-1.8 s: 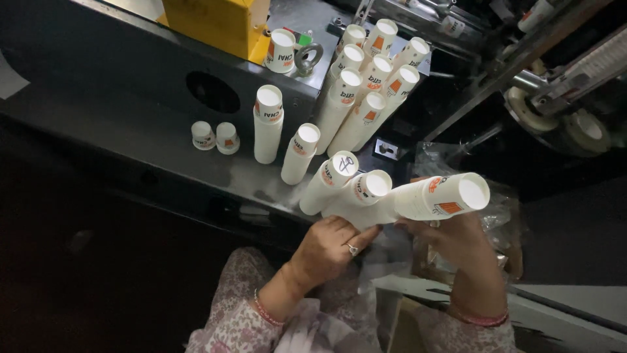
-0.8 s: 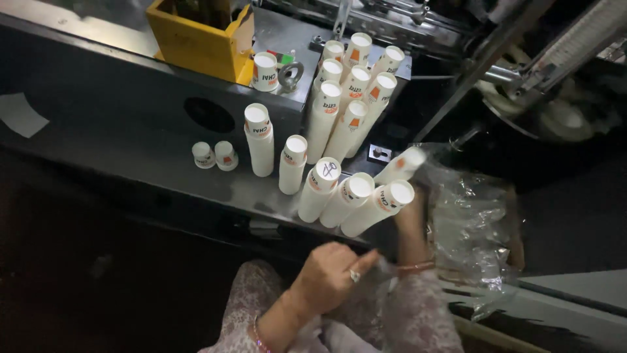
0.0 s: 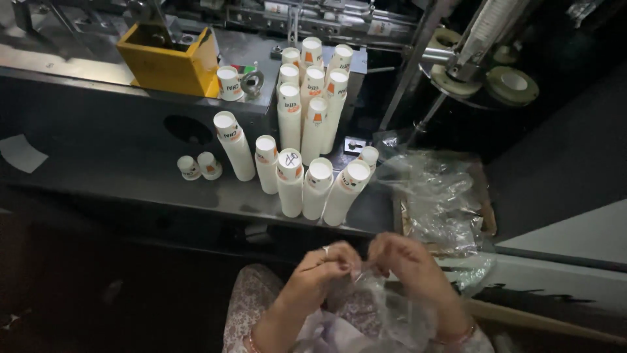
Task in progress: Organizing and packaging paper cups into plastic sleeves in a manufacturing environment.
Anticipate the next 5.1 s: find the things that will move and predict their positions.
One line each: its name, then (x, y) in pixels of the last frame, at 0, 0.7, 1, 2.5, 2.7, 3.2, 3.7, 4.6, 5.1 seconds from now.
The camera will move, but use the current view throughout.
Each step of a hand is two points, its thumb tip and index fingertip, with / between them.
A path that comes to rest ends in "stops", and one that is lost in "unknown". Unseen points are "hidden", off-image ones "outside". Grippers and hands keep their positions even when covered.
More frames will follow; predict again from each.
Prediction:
tall stack of white paper cups: (345, 193) (345, 193) (353, 203) (380, 283) (376, 281) (362, 300) (355, 292) (371, 297) (375, 282)
clear plastic sleeve: (377, 299) (400, 236) (374, 215) (379, 273) (376, 273) (367, 294) (359, 286) (376, 287) (377, 277)
left hand: (342, 262)/(350, 264) (342, 217)/(349, 212) (336, 213)/(334, 210) (380, 270)/(385, 268) (370, 270)/(378, 265) (370, 284)/(373, 288) (366, 261)/(374, 266) (372, 258)/(375, 249) (370, 263)/(371, 264)
right hand: (384, 250)/(380, 262) (396, 182)/(394, 183) (348, 195)/(348, 188) (382, 241)/(383, 242) (379, 235)/(380, 239) (370, 283)/(378, 274) (375, 274)/(380, 265) (379, 267)/(386, 266) (383, 280)/(384, 270)

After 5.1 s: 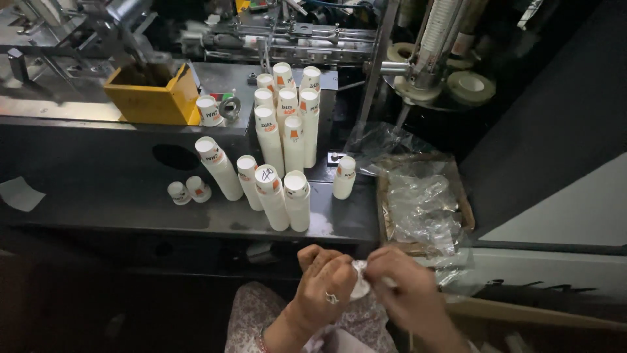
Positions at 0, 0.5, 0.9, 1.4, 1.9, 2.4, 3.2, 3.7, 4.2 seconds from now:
tall stack of white paper cups: (359, 284) (362, 290) (368, 296) (393, 293) hidden hidden hidden hidden hidden
tall stack of white paper cups: (309, 126) (309, 126) (309, 126) (309, 126) (309, 126) (310, 119) (349, 211) (335, 217) (323, 208)
clear plastic sleeve: (360, 279) (363, 281) (370, 289) (401, 293) hidden hidden hidden hidden hidden
left hand: (352, 267)/(350, 267) (362, 272)/(355, 276) (364, 278)/(359, 277) (370, 294)/(364, 297) (347, 280)/(339, 280) (307, 282)/(302, 282) (345, 231)/(329, 211) (330, 242)/(320, 236) (320, 244)/(317, 250)
right hand: (367, 282)/(366, 272) (368, 280)/(370, 272) (380, 277)/(379, 265) (441, 319)/(440, 316) (454, 263)/(452, 254) (304, 104)/(318, 95) (355, 217)/(347, 191) (337, 221)/(338, 191) (331, 212)/(333, 185)

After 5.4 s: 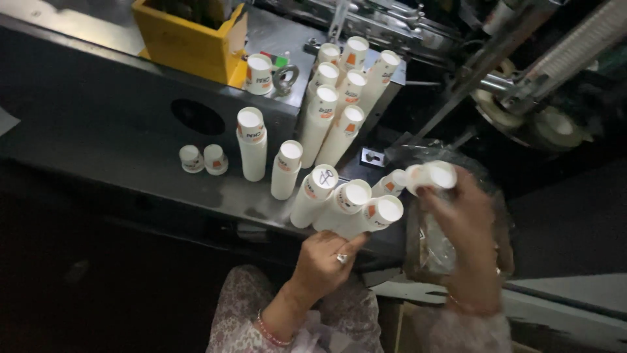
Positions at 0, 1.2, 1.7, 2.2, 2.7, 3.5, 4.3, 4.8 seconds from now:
clear plastic sleeve: hidden hidden (455, 206) (450, 211) (437, 191) (465, 328) (457, 352) (418, 333)
left hand: (354, 246)/(366, 233) (348, 268)/(353, 261) (385, 268)/(384, 260) (434, 242)/(435, 235) (437, 222)/(448, 213) (451, 251)/(446, 264) (394, 309)/(401, 299) (387, 284)/(388, 276)
right hand: (417, 189)/(430, 168) (503, 196)/(503, 186) (477, 197)/(475, 192) (464, 200)/(470, 190) (450, 175)/(452, 170) outside/(495, 351) (421, 325)/(412, 309) (391, 255)/(389, 257)

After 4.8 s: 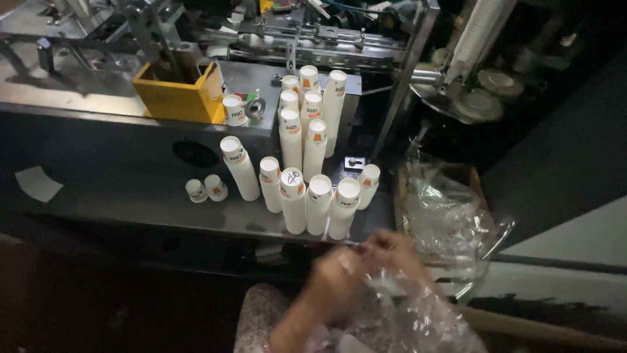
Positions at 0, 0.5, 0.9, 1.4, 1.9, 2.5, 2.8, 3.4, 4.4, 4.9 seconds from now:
tall stack of white paper cups: (343, 208) (350, 210) (358, 288) (373, 329) (379, 308) (377, 315) (379, 295) (406, 305) hidden hidden
clear plastic sleeve: (402, 309) (373, 232) (357, 285) (376, 315) (379, 299) (378, 310) (382, 290) (408, 301) hidden hidden
left hand: (363, 267)/(365, 260) (328, 222)/(330, 218) (341, 248)/(341, 240) (377, 276)/(382, 269) (374, 270)/(385, 270) (384, 292)/(392, 293) (379, 293)/(382, 290) (404, 292)/(405, 292) (463, 266)/(462, 262) (437, 250)/(436, 248)
right hand: (369, 243)/(368, 245) (352, 192)/(351, 191) (356, 233)/(356, 228) (412, 281)/(407, 269) (401, 276)/(398, 277) (392, 280)/(395, 269) (399, 289)/(394, 276) (417, 286)/(423, 285) (501, 329)/(501, 317) (535, 331)/(527, 317)

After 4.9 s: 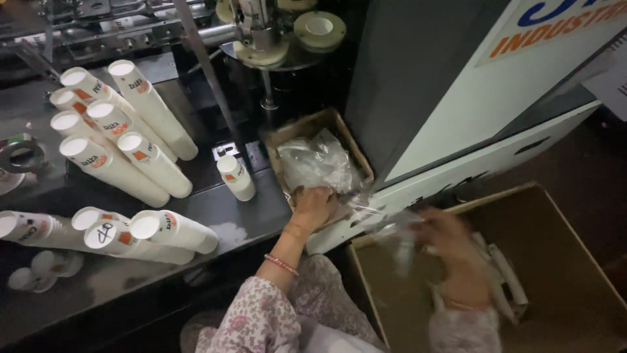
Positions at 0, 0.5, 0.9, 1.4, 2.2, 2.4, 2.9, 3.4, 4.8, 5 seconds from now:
short stack of white paper cups: (236, 178) (236, 178) (236, 178) (236, 178) (236, 178) (236, 178) (236, 178) (236, 178) (215, 184) (212, 183)
tall stack of white paper cups: (155, 165) (155, 165) (155, 165) (155, 165) (155, 165) (155, 165) (170, 158) (217, 222) (211, 227) (201, 230)
clear plastic sleeve: (392, 233) (423, 257) (324, 244) (318, 253) (273, 288) (253, 282) (245, 290) (261, 285) (239, 261) (225, 258)
left hand: (335, 197)/(334, 195) (338, 201)/(334, 204) (297, 223)/(300, 226) (294, 252)/(290, 255) (252, 266)/(253, 264) (229, 273)/(229, 278) (225, 294)/(227, 290) (243, 288)/(242, 289) (217, 265)/(220, 252) (201, 252)/(202, 238)
right hand: (427, 230)/(420, 221) (445, 243)/(447, 237) (353, 218)/(356, 219) (337, 230)/(343, 232) (277, 274)/(283, 269) (254, 251)/(252, 246) (162, 160)/(176, 136) (234, 222)/(203, 203) (231, 216)/(203, 195) (225, 215)/(200, 191)

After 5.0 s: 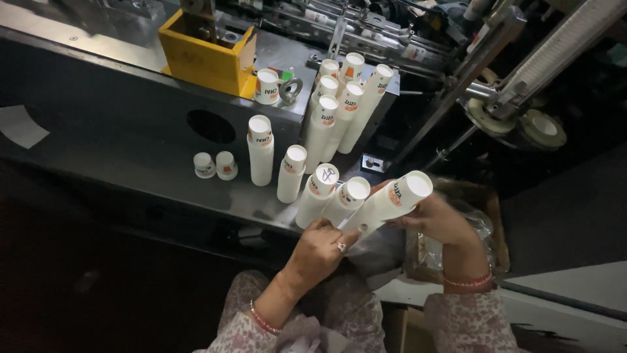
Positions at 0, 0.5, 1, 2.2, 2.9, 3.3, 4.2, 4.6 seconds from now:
short stack of white paper cups: (402, 194) (397, 191) (411, 170) (394, 202) stops
tall stack of white paper cups: (362, 222) (366, 215) (370, 214) (370, 214) (371, 217) (331, 296) (390, 324) (384, 323)
clear plastic sleeve: (367, 257) (370, 256) (370, 268) (385, 321) (382, 224) (329, 297) (399, 315) (392, 314)
left hand: (349, 238)/(360, 228) (358, 230)/(369, 218) (354, 245)/(370, 235) (394, 318)/(387, 316) (346, 228)/(349, 222) (339, 258)/(335, 252) (413, 300)/(413, 290) (385, 273)/(393, 280)
right hand: (390, 224)/(380, 193) (387, 224)/(380, 196) (389, 189)/(401, 174) (378, 275)/(385, 277) (366, 197)/(365, 196) (353, 241)/(356, 235) (390, 311)/(386, 298) (444, 295)/(448, 294)

